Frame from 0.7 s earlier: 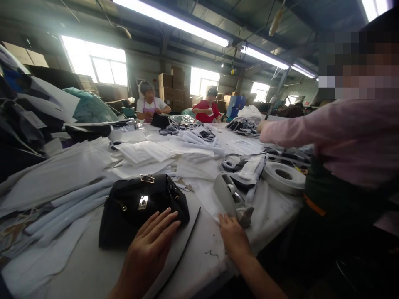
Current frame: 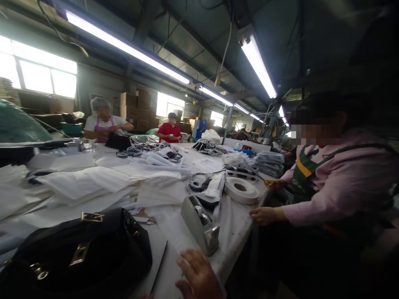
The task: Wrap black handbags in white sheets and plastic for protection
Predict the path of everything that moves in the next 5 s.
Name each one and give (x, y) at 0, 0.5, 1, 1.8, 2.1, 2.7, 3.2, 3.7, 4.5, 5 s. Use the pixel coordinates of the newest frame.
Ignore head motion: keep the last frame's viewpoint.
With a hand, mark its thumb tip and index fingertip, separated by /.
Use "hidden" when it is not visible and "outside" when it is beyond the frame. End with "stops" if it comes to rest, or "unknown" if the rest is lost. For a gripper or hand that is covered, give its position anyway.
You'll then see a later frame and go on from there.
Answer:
black handbag with gold clasp: (81, 256) (81, 256) (81, 256) (81, 256) (81, 256) (81, 256) (99, 260) (87, 269) outside (87, 298)
long black leather strap: (158, 268) (158, 268) (160, 285) outside outside hidden outside outside hidden hidden
right hand: (174, 278)/(174, 259) outside/(180, 269) (175, 283)/(176, 268) (190, 245)/(190, 243) (184, 242)/(185, 241) (168, 258)/(162, 267) (147, 264)/(146, 250) (127, 259)/(135, 219) (139, 272)/(135, 262) (112, 288)/(111, 268)

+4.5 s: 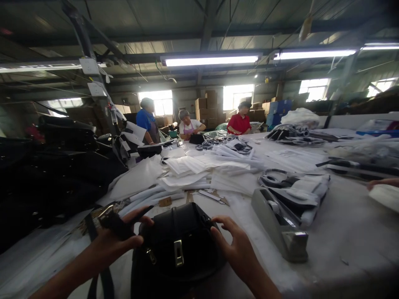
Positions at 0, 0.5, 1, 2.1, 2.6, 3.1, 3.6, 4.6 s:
black handbag with gold clasp: (178, 248) (185, 227) (188, 265) (176, 283) (174, 289) (174, 289) (177, 290) (177, 273)
long black leather strap: (106, 278) hidden hidden outside outside outside (119, 244) (108, 255)
right hand: (215, 228)/(212, 221) (200, 228)/(199, 217) (205, 259)/(207, 243) (207, 264)/(210, 246) (206, 269)/(208, 246) (206, 272)/(208, 254) (209, 272)/(207, 260) (209, 266)/(209, 267)

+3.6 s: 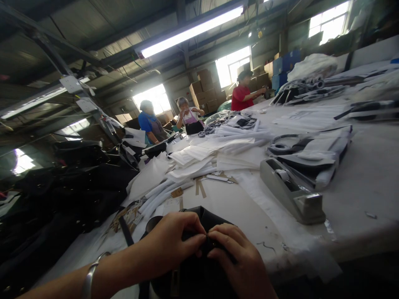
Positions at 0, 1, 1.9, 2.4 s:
black handbag with gold clasp: (195, 262) (191, 248) (190, 249) (189, 246)
long black leather strap: (127, 234) (124, 244) stops
left hand: (205, 237)/(204, 240) (210, 254)/(211, 238) (208, 252)/(211, 240) (211, 257)/(213, 244)
right hand: (213, 244)/(210, 235) (214, 240)/(213, 240) (228, 238)/(232, 248) (215, 245)/(216, 250)

